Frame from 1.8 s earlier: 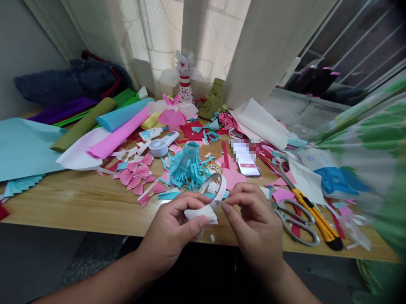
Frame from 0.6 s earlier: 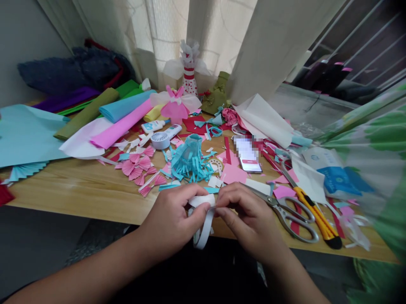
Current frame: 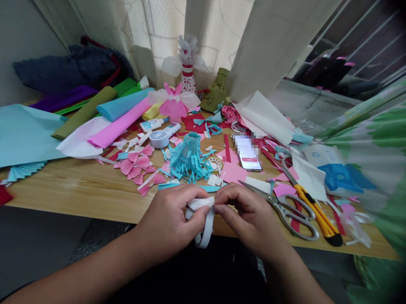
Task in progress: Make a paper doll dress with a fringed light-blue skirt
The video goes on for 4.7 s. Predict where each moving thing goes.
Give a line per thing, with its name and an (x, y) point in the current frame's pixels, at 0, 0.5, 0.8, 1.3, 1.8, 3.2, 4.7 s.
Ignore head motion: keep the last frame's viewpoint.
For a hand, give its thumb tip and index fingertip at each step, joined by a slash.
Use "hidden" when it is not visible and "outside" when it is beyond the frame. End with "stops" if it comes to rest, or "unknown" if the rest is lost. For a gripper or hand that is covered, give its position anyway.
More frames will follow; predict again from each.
white folded paper piece: (200, 204) (203, 206) (202, 207) (194, 198) (198, 202) (201, 220) (199, 217)
roll of white double-sided tape: (204, 228) (210, 230) (211, 231) (209, 205) (213, 200) (217, 202) (226, 193)
left hand: (207, 205)/(210, 205) (209, 206)/(215, 208) (210, 209)/(215, 209) (206, 198)/(204, 200) (212, 204)/(207, 205) (203, 229)/(205, 218) (214, 224)/(206, 217)
right hand: (218, 205)/(218, 209) (216, 204)/(215, 203) (215, 201)/(217, 205) (213, 218)/(218, 202) (217, 215)/(217, 207) (216, 218)/(213, 204) (226, 222)/(222, 199)

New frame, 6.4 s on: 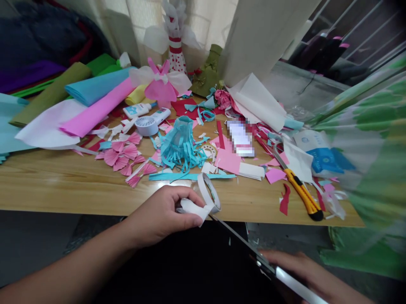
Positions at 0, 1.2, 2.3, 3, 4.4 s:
white folded paper piece: (195, 210) (175, 206) (147, 232) (56, 197) (208, 139)
roll of white double-sided tape: (209, 193) (210, 208) (176, 223) (30, 179) (94, 146)
large gray-handled scissors: hidden (255, 240) (260, 194) stops
left hand: (203, 221)/(202, 209) (185, 219)/(187, 207) (142, 250)/(157, 236) (62, 205)/(64, 188) (214, 139)/(210, 141)

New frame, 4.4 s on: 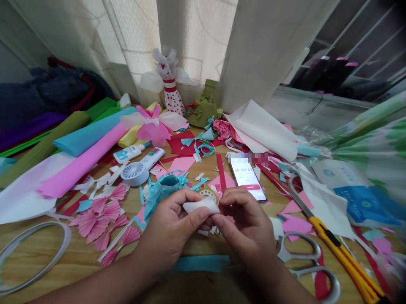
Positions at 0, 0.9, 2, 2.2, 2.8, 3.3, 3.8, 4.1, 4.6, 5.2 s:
white folded paper piece: (201, 207) (203, 213) (205, 218) (204, 215) (205, 212) (205, 211) (203, 211) (204, 211) (206, 217) (205, 227)
left hand: (209, 208)/(205, 205) (212, 216)/(210, 214) (217, 222)/(213, 215) (213, 220)/(212, 217) (215, 220)/(212, 216) (213, 216)/(204, 203) (212, 216)/(203, 208) (210, 219)/(203, 213) (210, 227)/(210, 223) (207, 228)/(217, 228)
right hand: (216, 217)/(223, 207) (216, 215)/(219, 215) (223, 212)/(224, 223) (223, 213)/(222, 219) (221, 216)/(220, 216) (219, 225)/(216, 223) (222, 223)/(216, 229) (220, 226)/(224, 212) (222, 221)/(225, 211) (217, 219)/(214, 219)

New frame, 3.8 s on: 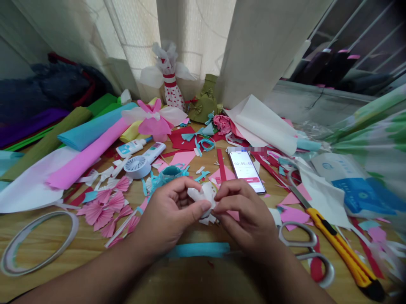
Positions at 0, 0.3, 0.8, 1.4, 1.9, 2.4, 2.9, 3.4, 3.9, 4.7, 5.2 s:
white folded paper piece: (203, 198) (204, 198) (206, 204) (205, 212) (211, 217) (205, 203) stops
left hand: (212, 203)/(203, 196) (210, 206)/(203, 200) (210, 213)/(210, 209) (207, 214)/(216, 212) (208, 217)/(224, 219) (214, 208)/(209, 201) (213, 206)/(202, 196) (212, 204)/(202, 197) (211, 213)/(205, 207) (215, 211)/(204, 200) (211, 209)/(200, 200)
right hand: (221, 210)/(215, 214) (219, 212)/(222, 198) (221, 208)/(224, 198) (216, 206)/(213, 206) (216, 206)/(214, 204) (222, 202)/(228, 195) (224, 212)/(217, 209) (225, 214)/(221, 221) (221, 214)/(226, 207) (219, 219)/(218, 220) (219, 214)/(225, 205)

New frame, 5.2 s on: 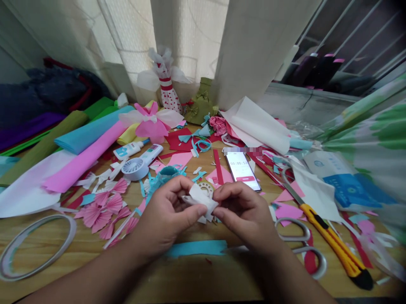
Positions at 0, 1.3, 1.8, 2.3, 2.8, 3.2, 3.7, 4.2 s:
white folded paper piece: (202, 200) (202, 204) (203, 209) (201, 208) (201, 208) (206, 209) stops
left hand: (207, 206)/(196, 198) (202, 204)/(215, 200) (202, 206)/(213, 204) (203, 204)/(212, 203) (202, 203)/(212, 205) (203, 205)/(215, 206) (202, 204)/(211, 206) (202, 204)/(216, 205)
right hand: (215, 210)/(220, 202) (215, 200)/(208, 201) (216, 200)/(207, 200) (217, 201)/(209, 202) (215, 200)/(210, 204) stops

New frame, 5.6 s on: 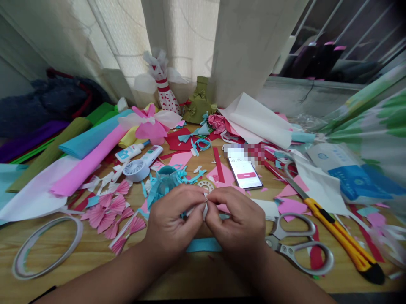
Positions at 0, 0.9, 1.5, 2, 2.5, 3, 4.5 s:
white folded paper piece: (205, 207) (205, 207) (204, 208) (198, 205) (198, 205) (202, 211) (194, 192)
left hand: (201, 203)/(214, 205) (201, 204)/(211, 205) (200, 203)/(210, 205) (201, 201)/(206, 201) (202, 208)/(210, 204) (208, 222)/(207, 203) (199, 197)/(184, 178)
right hand: (215, 201)/(205, 203) (213, 201)/(207, 204) (213, 202)/(206, 204) (212, 201)/(207, 204) (215, 204)/(211, 206) (224, 212)/(217, 222) (208, 202)/(204, 206)

